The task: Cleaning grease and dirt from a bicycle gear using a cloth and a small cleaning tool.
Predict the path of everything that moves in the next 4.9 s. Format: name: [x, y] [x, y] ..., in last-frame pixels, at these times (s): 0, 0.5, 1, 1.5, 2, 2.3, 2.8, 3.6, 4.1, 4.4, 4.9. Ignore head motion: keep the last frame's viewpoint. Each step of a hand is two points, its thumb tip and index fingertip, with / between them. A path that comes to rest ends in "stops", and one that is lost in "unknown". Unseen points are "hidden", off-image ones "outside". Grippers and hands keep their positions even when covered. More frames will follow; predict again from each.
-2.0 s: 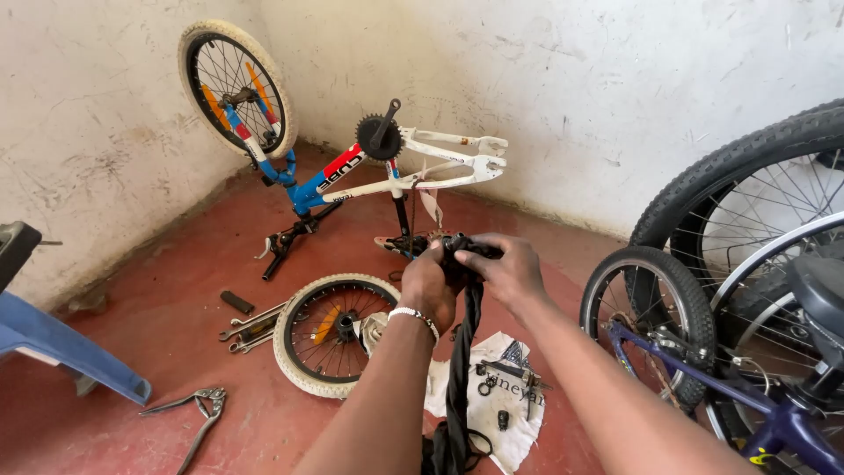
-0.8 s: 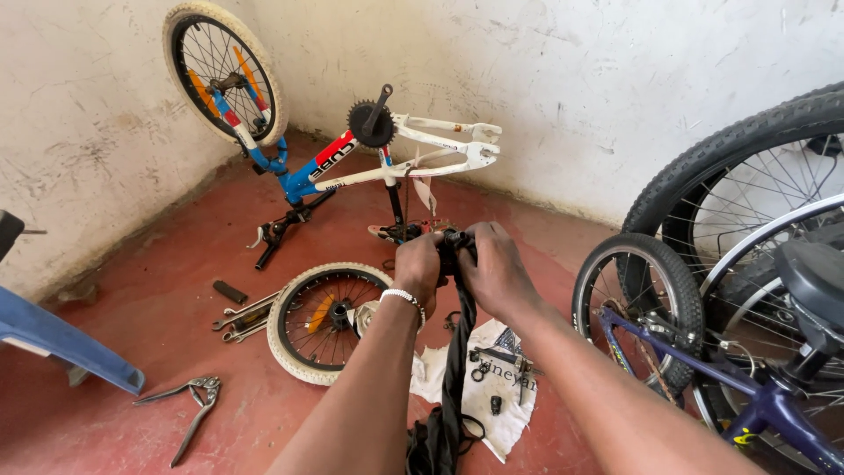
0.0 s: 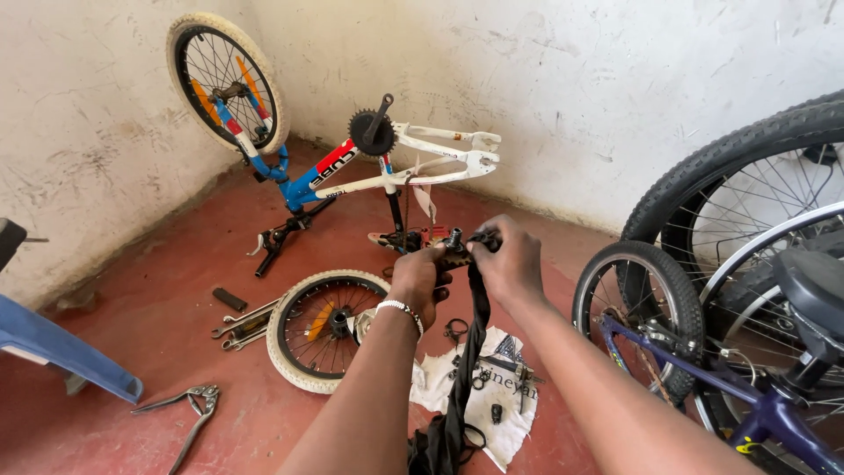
small metal bicycle sprocket with hub: [451, 251] [446, 253] [444, 249] [440, 243] [444, 244] [447, 247] [440, 253] [444, 256] [438, 267] [438, 263] [433, 261]
long black cloth: [471, 354] [456, 359] [459, 359] [465, 358] [452, 355] [451, 360] [438, 366] [442, 386] [444, 374] [447, 384] [441, 384]
left hand: [442, 245]/[441, 256] [454, 240]/[442, 253] [449, 251]/[437, 250] [425, 228]/[427, 236] [436, 244]/[432, 242] [441, 243]/[433, 247] [425, 235]/[422, 249] [444, 253]/[432, 249] [431, 257]/[428, 266] [432, 253]/[431, 248] [423, 259]/[421, 251]
right hand: [475, 242]/[484, 235] [463, 251]/[462, 245] [460, 254]/[465, 250] [459, 244]/[462, 236] [459, 249]/[468, 247] [461, 250]/[471, 244] [461, 253]/[459, 242] [465, 263]/[465, 271] [454, 277]/[457, 268] [456, 267]/[462, 261] [444, 275]/[452, 277]

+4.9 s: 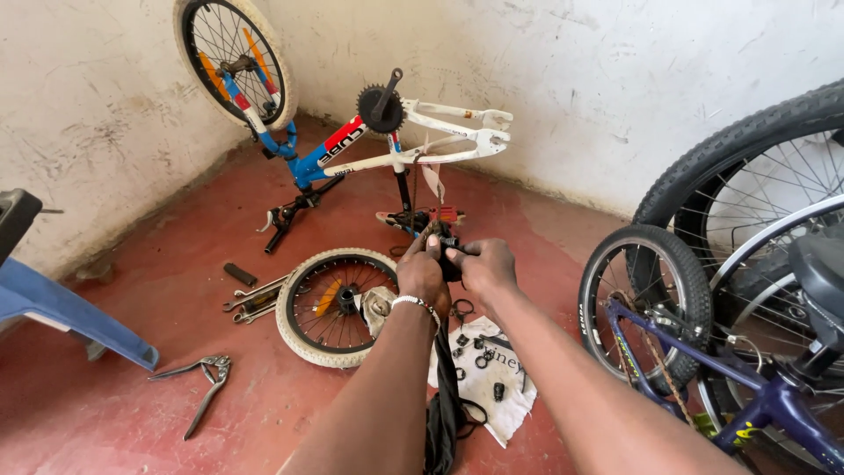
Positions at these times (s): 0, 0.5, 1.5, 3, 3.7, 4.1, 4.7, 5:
small metal bicycle sprocket with hub: [440, 237] [442, 231] [453, 254] [437, 224] [445, 229] [444, 232] [440, 238] [452, 238]
long black cloth: [446, 359] [448, 351] [463, 326] [454, 329] [462, 332] [463, 331] [489, 327] [496, 329]
left hand: [431, 236]/[429, 227] [429, 223]/[430, 214] [466, 222]/[459, 237] [417, 210]/[432, 219] [437, 208]/[442, 214] [423, 211]/[433, 223] [423, 215]/[431, 232] [434, 214]/[446, 229]
right hand: [452, 252]/[459, 254] [454, 242]/[454, 246] [493, 195]/[492, 200] [451, 226]/[452, 213] [460, 220]/[464, 229] [467, 198]/[480, 232] [505, 208]/[510, 210] [509, 220]/[515, 212]

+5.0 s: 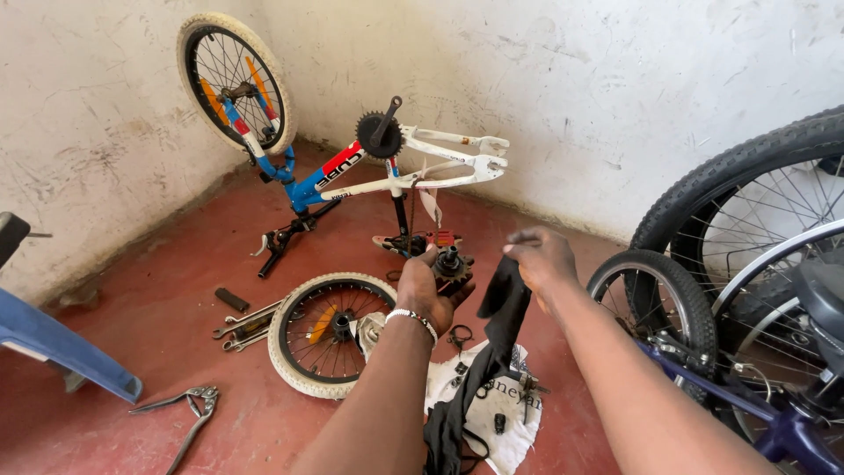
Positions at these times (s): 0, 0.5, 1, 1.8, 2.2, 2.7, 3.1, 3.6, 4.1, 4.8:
small metal bicycle sprocket with hub: [450, 264] [458, 260] [459, 254] [465, 252] [460, 248] [455, 247] [456, 256] [480, 252] [469, 256] [477, 277]
long black cloth: [493, 356] [491, 353] [490, 352] [487, 361] [494, 360] [452, 350] [461, 357] [472, 365] [469, 358] [487, 367]
left hand: [432, 241]/[443, 255] [434, 244]/[453, 249] [433, 243]/[445, 249] [452, 244]/[456, 243] [435, 244]/[445, 246] [445, 246]/[438, 244] [440, 249]/[448, 257] [464, 248]/[468, 249] [454, 251]/[457, 255] [484, 263]/[459, 278]
right hand: [505, 246]/[511, 239] [502, 248]/[509, 233] [477, 245]/[474, 231] [482, 235]/[488, 247] [514, 224]/[512, 233] [477, 251]/[488, 227] [464, 252]/[468, 258] [514, 233]/[507, 264] [493, 242]/[509, 240] [497, 259]/[494, 276]

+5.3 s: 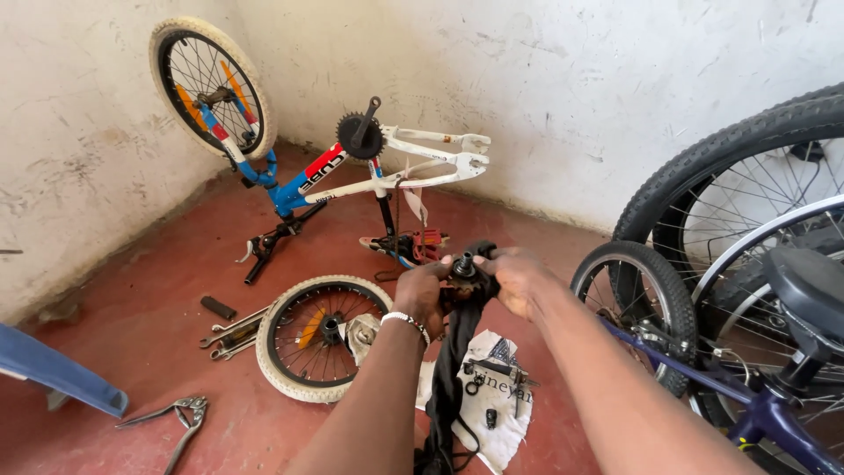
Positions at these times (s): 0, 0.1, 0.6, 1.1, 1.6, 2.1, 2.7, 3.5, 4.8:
small metal bicycle sprocket with hub: [463, 272] [462, 275] [462, 274] [463, 266] [442, 252] [432, 248] [428, 252] [458, 277] [465, 263]
long black cloth: [451, 356] [454, 360] [447, 363] [464, 365] [460, 365] [448, 352] [470, 349] [460, 360] [467, 351]
left hand: [455, 252]/[448, 268] [463, 263]/[458, 268] [455, 253]/[444, 271] [449, 243]/[448, 260] [428, 254]/[425, 252] [415, 256]/[408, 249] [411, 245]/[413, 237] [443, 272]/[446, 265] [450, 259]/[451, 252]
right hand: [476, 259]/[482, 247] [470, 261]/[477, 257] [464, 261]/[471, 255] [472, 251]/[484, 247] [460, 240]/[464, 246] [458, 248]/[471, 236] [477, 257]/[498, 252] [466, 260]/[464, 270] [492, 231]/[488, 249]

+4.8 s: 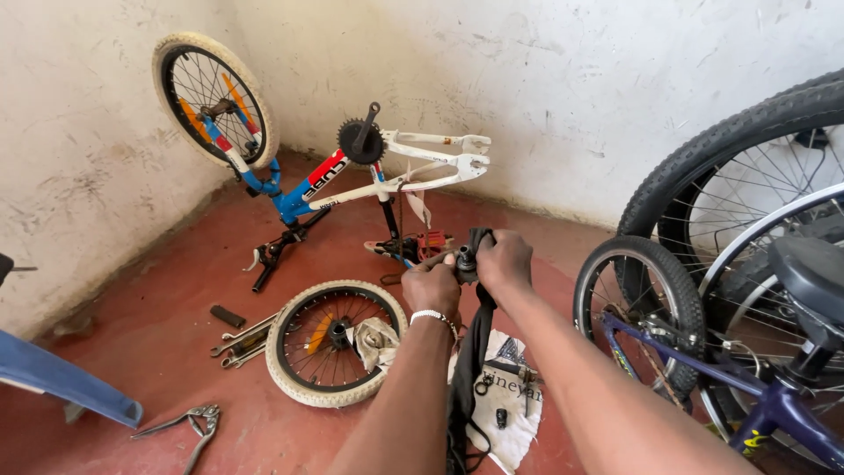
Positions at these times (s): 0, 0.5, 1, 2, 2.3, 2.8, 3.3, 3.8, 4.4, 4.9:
small metal bicycle sprocket with hub: [466, 264] [474, 271] [454, 246] [470, 262] [469, 264] [465, 266] [466, 261] [465, 260] [464, 251] [457, 242]
long black cloth: [471, 351] [470, 352] [452, 349] [477, 350] [477, 354] [466, 358] [464, 357] [472, 355] [487, 347] [462, 350]
left hand: [451, 260]/[452, 253] [460, 260]/[457, 254] [442, 252]/[434, 249] [451, 261]/[446, 252] [448, 268]/[452, 260] [446, 261]/[447, 256] [445, 252]/[443, 249] [445, 252]/[445, 247] [452, 255]/[450, 250] [441, 243]/[439, 241]
right hand: [492, 231]/[489, 249] [467, 242]/[472, 255] [472, 236]/[477, 230] [496, 225]/[493, 240] [481, 232]/[490, 244] [480, 237]/[485, 249] [475, 244]/[482, 240] [480, 248]/[466, 238] [479, 230]/[487, 231] [475, 248]/[473, 235]

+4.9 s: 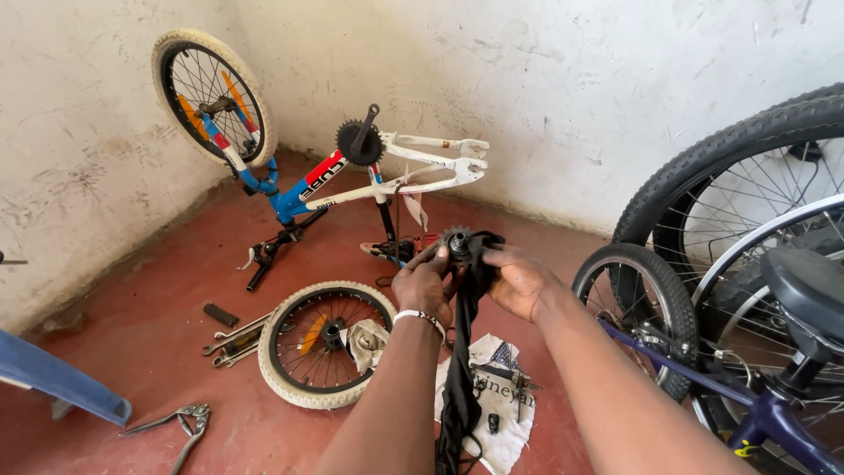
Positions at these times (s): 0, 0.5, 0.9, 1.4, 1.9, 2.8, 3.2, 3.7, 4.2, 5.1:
long black cloth: [460, 354] [471, 351] [462, 351] [463, 351] [459, 354] [467, 346] [486, 345] [476, 355] [465, 348] [461, 357]
left hand: [442, 247]/[440, 244] [471, 234]/[473, 254] [438, 235]/[439, 238] [437, 243]/[441, 247] [436, 243]/[438, 240] [435, 244]/[432, 237] [430, 241]/[428, 235] [432, 235]/[435, 240] [429, 238]/[437, 245] [446, 241]/[437, 241]
right hand: [476, 253]/[474, 239] [486, 233]/[499, 234] [470, 248]/[474, 242] [462, 248]/[468, 239] [460, 243]/[457, 250] [486, 235]/[492, 226] [486, 223]/[496, 232] [483, 240]/[494, 255] [487, 233]/[493, 227] [472, 250]/[462, 240]

